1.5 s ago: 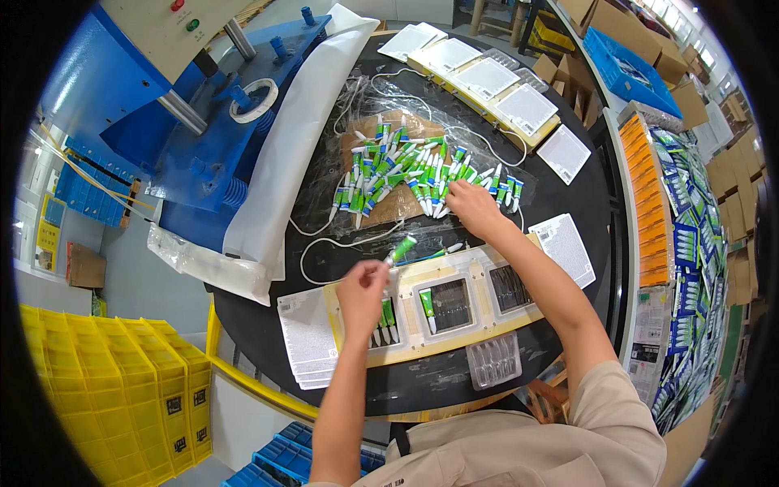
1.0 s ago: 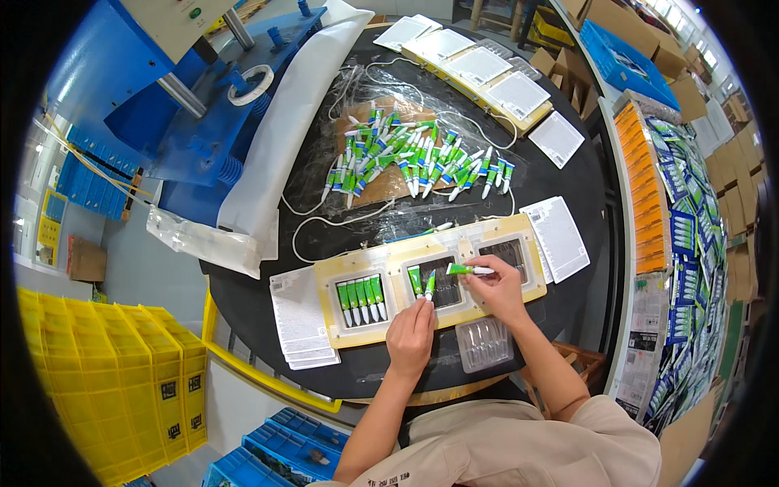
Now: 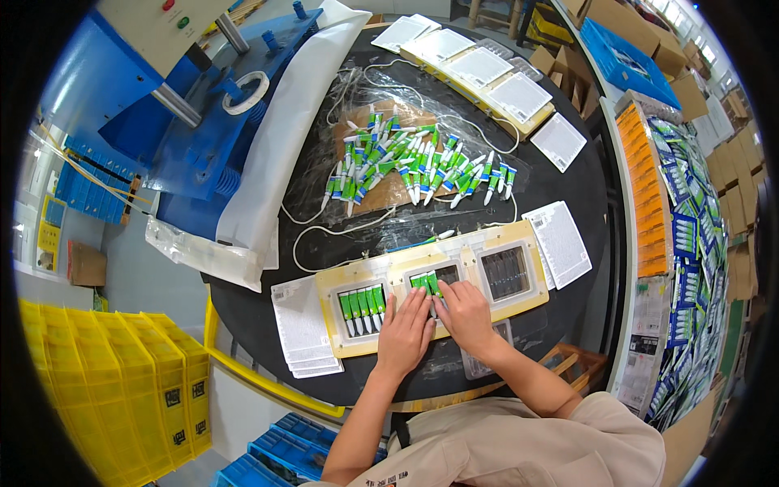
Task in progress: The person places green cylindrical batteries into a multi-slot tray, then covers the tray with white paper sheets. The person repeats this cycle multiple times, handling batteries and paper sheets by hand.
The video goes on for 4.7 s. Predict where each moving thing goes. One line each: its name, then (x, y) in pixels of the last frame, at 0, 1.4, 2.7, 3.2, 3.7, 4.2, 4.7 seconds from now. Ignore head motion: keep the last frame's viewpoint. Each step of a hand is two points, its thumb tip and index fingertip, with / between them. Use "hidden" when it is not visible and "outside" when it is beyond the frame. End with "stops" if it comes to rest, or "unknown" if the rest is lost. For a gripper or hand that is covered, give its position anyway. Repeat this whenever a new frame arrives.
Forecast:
green tube with white cap: hidden (418, 270) (452, 279) (456, 285) stops
green tube with white cap: (510, 181) (510, 181) (510, 181) (510, 181) (516, 229) (496, 272) (491, 275)
green tube with white cap: hidden hidden hidden hidden hidden (453, 263) (485, 272)
left hand: (432, 321)/(429, 298) (416, 279)/(407, 277) (443, 317)/(437, 290) (461, 331)/(458, 295) (453, 203)/(444, 199) (438, 282)/(434, 279) (477, 292)/(479, 277)
right hand: (439, 301)/(440, 285) (465, 280)/(470, 271) (447, 292)/(454, 278) (515, 207)/(519, 207) (521, 244)/(521, 232) (498, 284)/(502, 271) (510, 255)/(513, 252)

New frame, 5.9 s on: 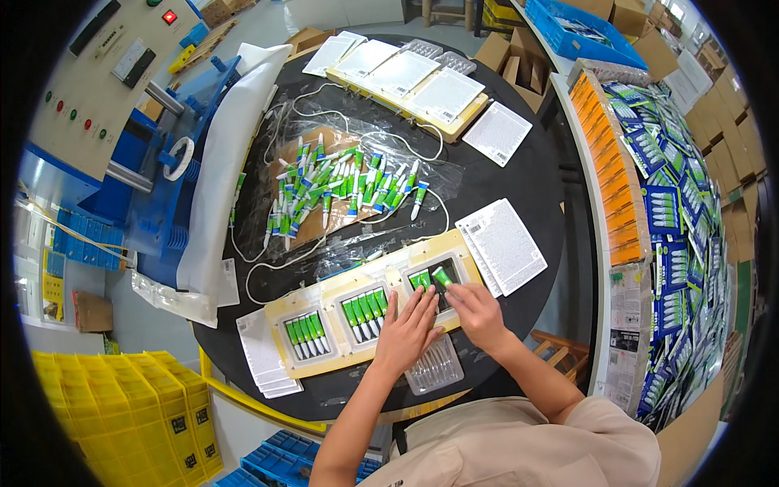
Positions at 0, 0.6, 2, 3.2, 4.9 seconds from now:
green tube with white cap: (419, 198) (411, 179) (446, 280) stops
white printed paper card: (262, 346) (262, 346) (262, 346) (262, 346) (317, 335)
white printed paper card: (505, 246) (505, 246) (505, 246) (502, 246) (383, 307)
left hand: (440, 329)/(434, 297) (403, 201)/(396, 196) (460, 294)/(458, 284) (320, 350)/(290, 332) (342, 375)/(341, 355)
right hand: (456, 306)/(450, 292) (431, 214)/(423, 207) (479, 292)/(476, 282) (524, 268)/(505, 251) (520, 272)/(509, 255)

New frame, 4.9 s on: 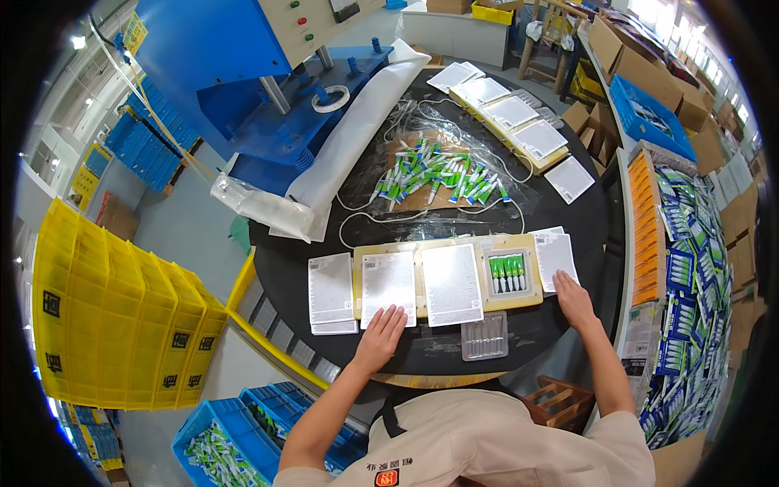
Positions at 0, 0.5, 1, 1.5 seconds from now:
white printed paper card: (556, 261) (516, 263) (505, 278) (503, 278)
left hand: (391, 335)/(400, 315) (440, 336)/(442, 305) (456, 326)/(467, 298) (455, 327)/(466, 299)
right hand: (560, 293)/(556, 277) (532, 302)/(528, 284) (503, 319)/(500, 301) (509, 320)/(499, 296)

